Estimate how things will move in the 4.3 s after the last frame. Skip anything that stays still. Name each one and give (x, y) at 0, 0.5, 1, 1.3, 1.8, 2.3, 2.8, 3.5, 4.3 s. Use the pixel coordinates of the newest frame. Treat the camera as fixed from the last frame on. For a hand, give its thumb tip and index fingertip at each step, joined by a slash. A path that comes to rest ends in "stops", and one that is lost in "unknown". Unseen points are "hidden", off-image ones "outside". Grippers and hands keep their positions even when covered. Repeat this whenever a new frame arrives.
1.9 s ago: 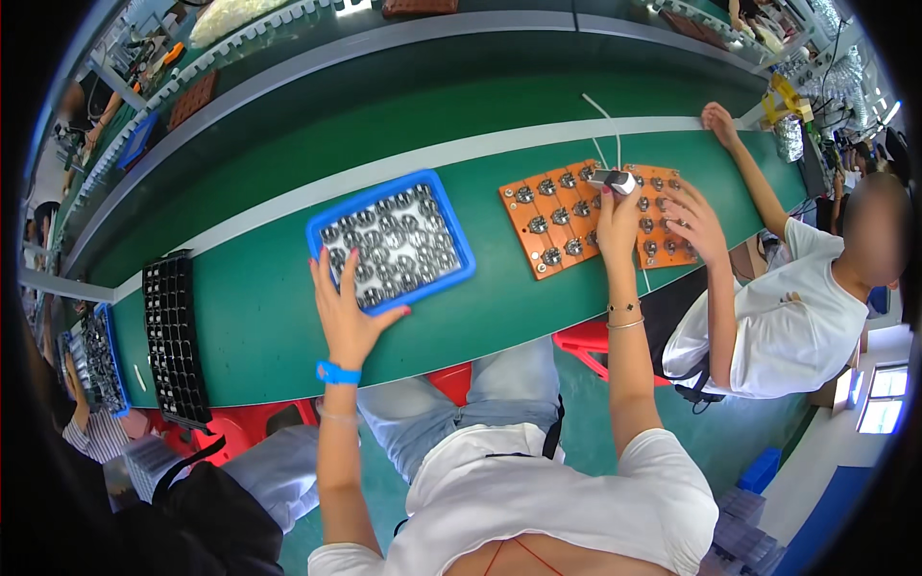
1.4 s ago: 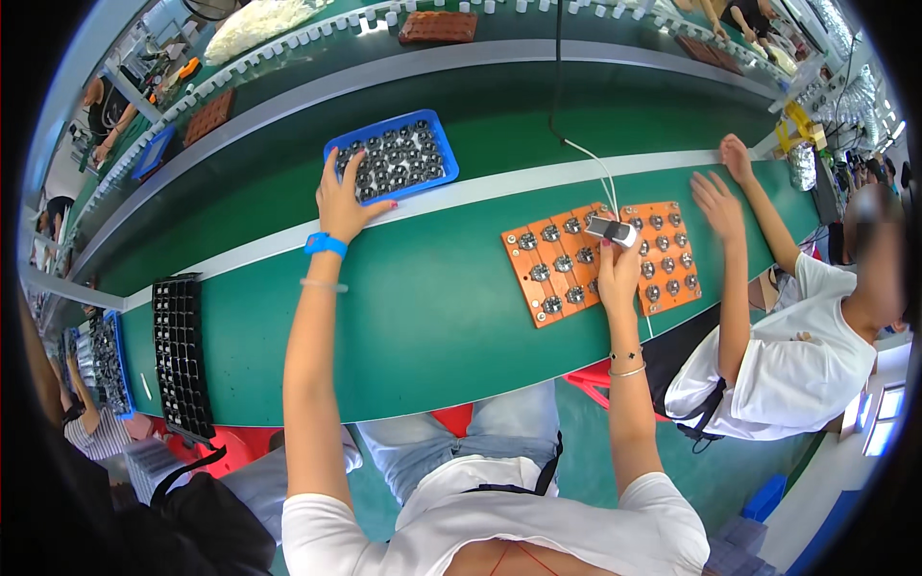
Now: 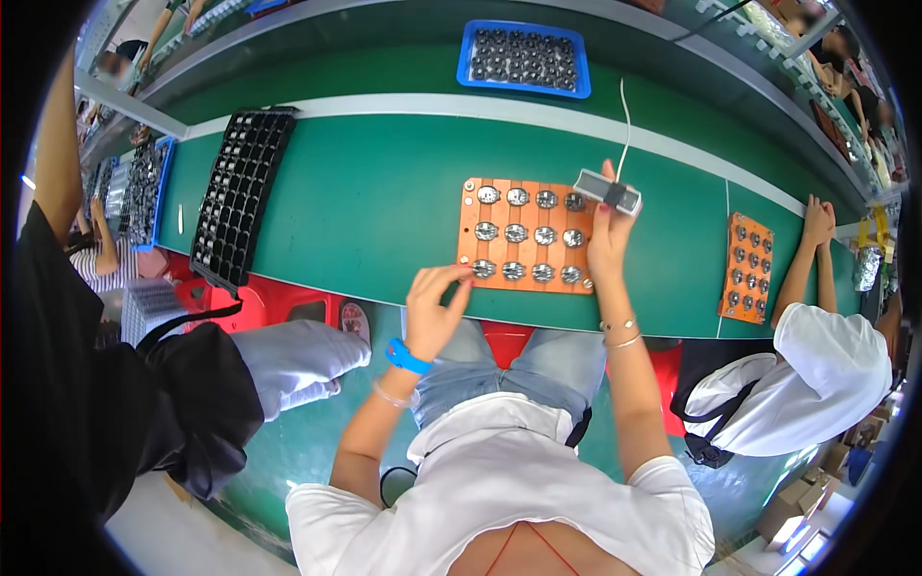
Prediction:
white and black corded tester: (608, 192) (534, 283) (538, 285) (564, 275) (554, 284) (595, 272) (579, 279) (604, 277) (596, 240)
left hand: (464, 281)/(465, 270) (490, 295)/(483, 277) (497, 298)/(488, 277) (490, 293)/(487, 270) (521, 293)/(521, 271) (531, 287)/(535, 263) (544, 289)/(547, 262) (572, 288)/(576, 262) (570, 252)/(573, 224)
right hand: (599, 201)/(612, 181) (537, 295)/(538, 266) (528, 299)/(535, 268) (551, 289)/(563, 260) (553, 294)/(561, 264) (588, 283)/(601, 257) (576, 290)/(584, 263) (596, 287)/(606, 259) (595, 251)/(601, 226)

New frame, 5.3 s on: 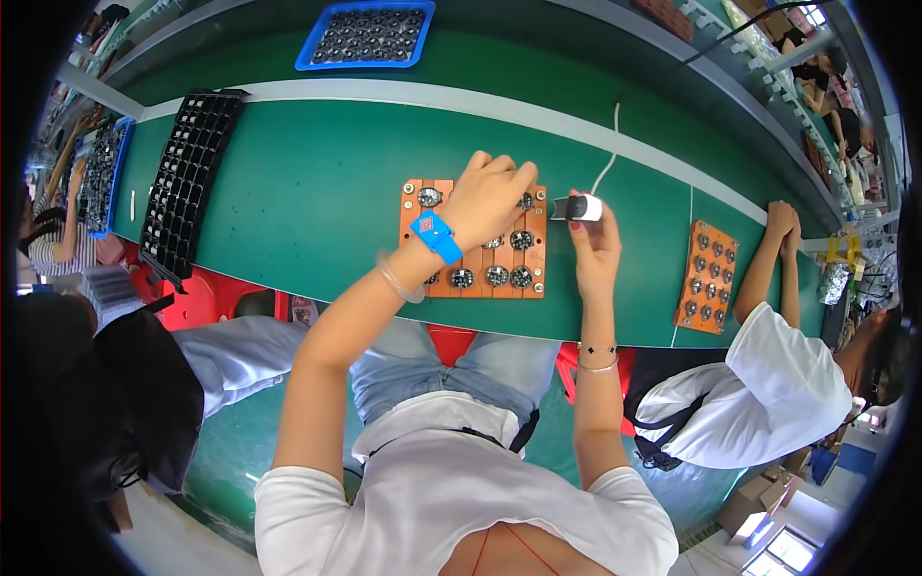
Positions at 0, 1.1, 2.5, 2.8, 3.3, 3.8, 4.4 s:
white and black corded tester: (578, 209) (542, 198) (567, 240) (529, 238) (545, 230) (512, 196) (531, 194)
left hand: (520, 206)/(525, 185) (505, 213)/(501, 185) (481, 250)/(478, 224) (461, 251)/(453, 229) (464, 248)/(453, 224) (470, 212)/(462, 189) (434, 206)/(424, 183)
right hand: (571, 221)/(583, 194) (541, 214)/(551, 185) (558, 255)/(572, 229) (524, 255)/(535, 226) (535, 245)/(549, 217) (512, 213)/(516, 185) (524, 212)/(535, 180)

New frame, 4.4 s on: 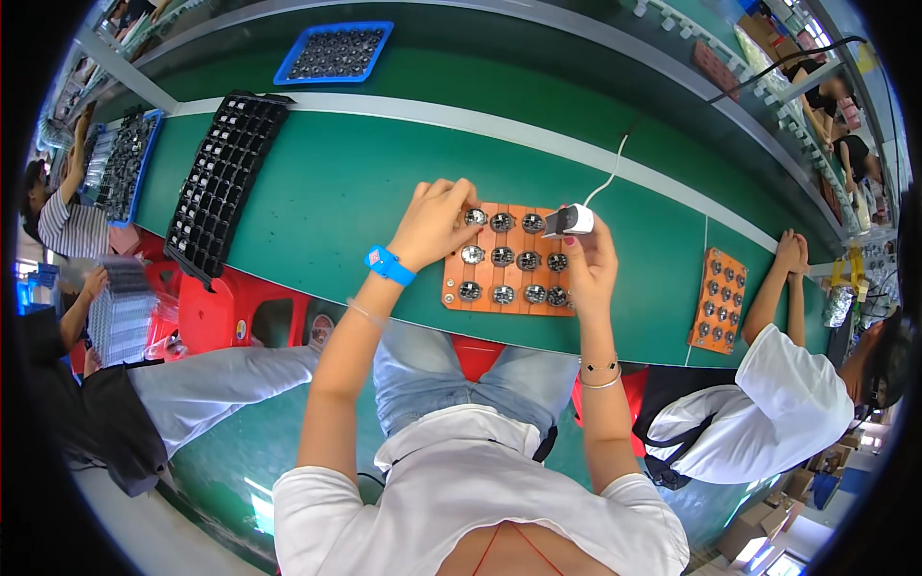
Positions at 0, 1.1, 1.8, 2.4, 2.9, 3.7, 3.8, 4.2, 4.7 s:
orange fixture board with round parts: (513, 259) (513, 259) (514, 256) (538, 207) (578, 109) stops
orange fixture board with round parts: (719, 301) (719, 301) (719, 301) (703, 302) (698, 304) (539, 279) (526, 284) (535, 287) (535, 287)
white and black corded tester: (571, 220) (561, 253) (637, 270) (738, 311) (738, 308) (600, 250) (578, 251) (581, 249) (594, 259)
left hand: (478, 228)/(471, 205) (475, 266)/(463, 244) (463, 273)/(455, 232) (502, 259)/(490, 191) (541, 144)/(534, 86) (532, 244)/(546, 218) (508, 252)/(521, 226) (515, 259)/(518, 222) (529, 268)/(539, 226)
right hand: (564, 236)/(575, 208) (558, 269)/(569, 241) (632, 281)/(647, 260) (733, 317)/(742, 314) (736, 315)/(747, 310) (599, 255)/(606, 232) (577, 257)/(583, 232) (578, 261)/(586, 237) (584, 271)/(591, 247)

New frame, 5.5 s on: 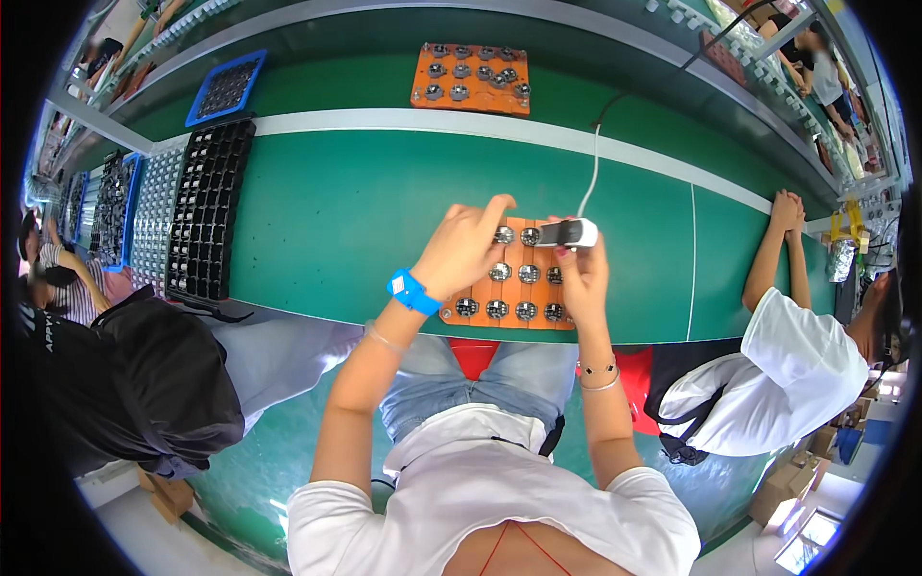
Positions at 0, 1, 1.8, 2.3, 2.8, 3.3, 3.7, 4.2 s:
white and black corded tester: (568, 233) (616, 238) (620, 278) (627, 257) (643, 241) (612, 238) (650, 242) (613, 263)
left hand: (504, 248)/(510, 207) (554, 251)/(569, 229) (580, 268)/(596, 230) (596, 267)/(609, 227) (561, 232)/(577, 197) (592, 244)/(605, 211) (583, 239)/(592, 209) (589, 275)/(593, 252)
right hand: (558, 247)/(565, 221) (609, 249)/(618, 225) (592, 262)/(612, 260) (614, 256)/(621, 240) (631, 242)/(640, 228) (600, 248)/(612, 218) (640, 248)/(651, 227) (602, 275)/(616, 247)

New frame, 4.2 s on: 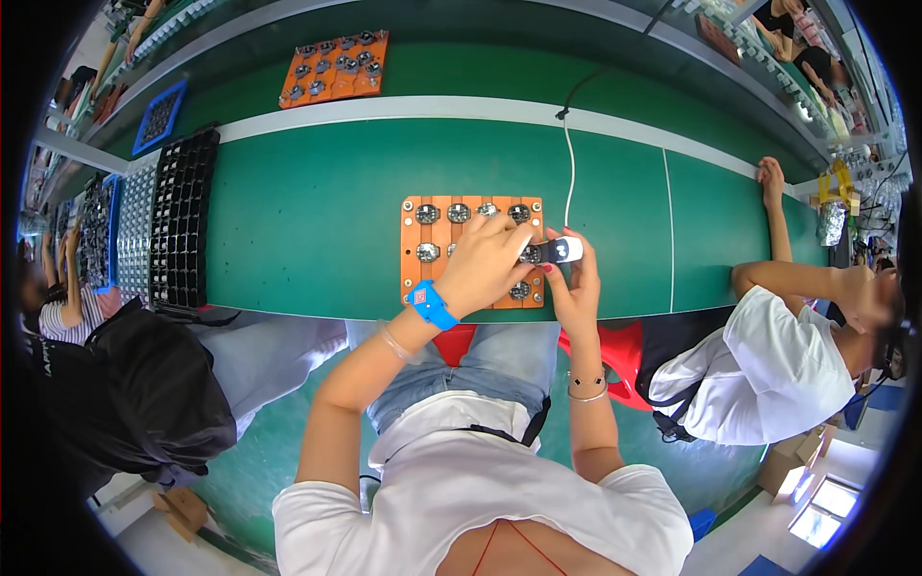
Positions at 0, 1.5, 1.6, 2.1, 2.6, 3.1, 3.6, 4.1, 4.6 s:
white and black corded tester: (558, 251) (514, 252) (520, 252) (523, 252) (503, 249) (498, 283) (501, 281) (501, 284) (546, 274)
left hand: (527, 266)/(528, 241) (489, 266)/(496, 217) (493, 268)/(498, 218) (448, 265)/(450, 220) (454, 267)/(450, 220) (435, 298)/(430, 280) (440, 297)/(430, 275) (470, 300)/(465, 275) (478, 298)/(477, 276)
right hand: (544, 264)/(562, 232) (510, 269)/(521, 231) (509, 269)/(520, 233) (512, 266)/(524, 229) (496, 265)/(510, 232) (489, 301)/(497, 266) (485, 297)/(500, 263) (496, 300)/(504, 265) (532, 288)/(551, 257)

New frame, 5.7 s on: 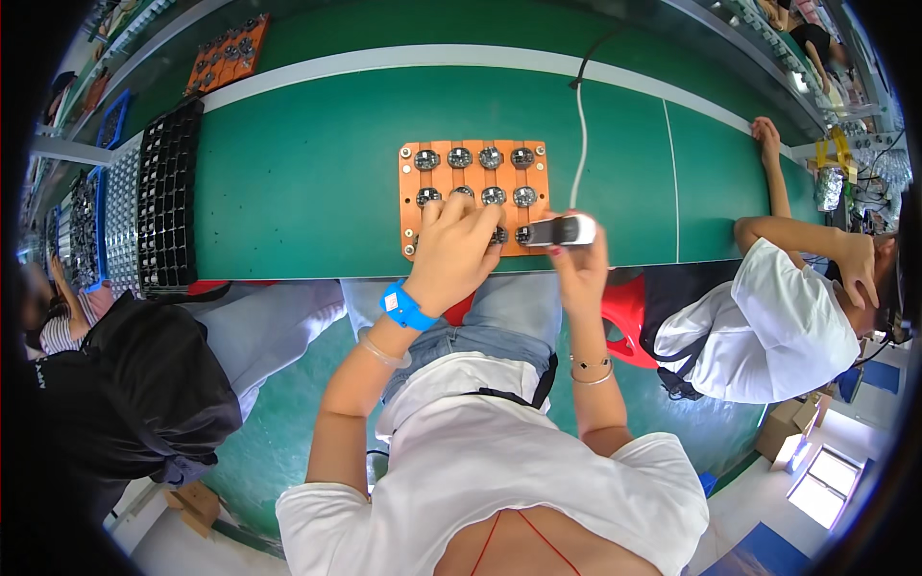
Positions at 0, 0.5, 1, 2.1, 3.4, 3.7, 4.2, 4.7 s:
orange fixture board with round parts: (474, 197) (474, 197) (485, 201) (481, 24) (182, 26) stops
white and black corded tester: (562, 230) (569, 236) (594, 208) (587, 225) (601, 204) (602, 203) (564, 140) (545, 57)
left hand: (500, 245)/(501, 225) (536, 252)/(540, 226) (511, 248)/(509, 220) (473, 65)/(434, 8) outside unknown
right hand: (546, 246)/(563, 211) (558, 250)/(572, 216) (579, 218)/(602, 197) (576, 230)/(600, 215) (587, 213)/(611, 195) (591, 210)/(613, 192) (550, 150)/(567, 126) (534, 63)/(548, 47)

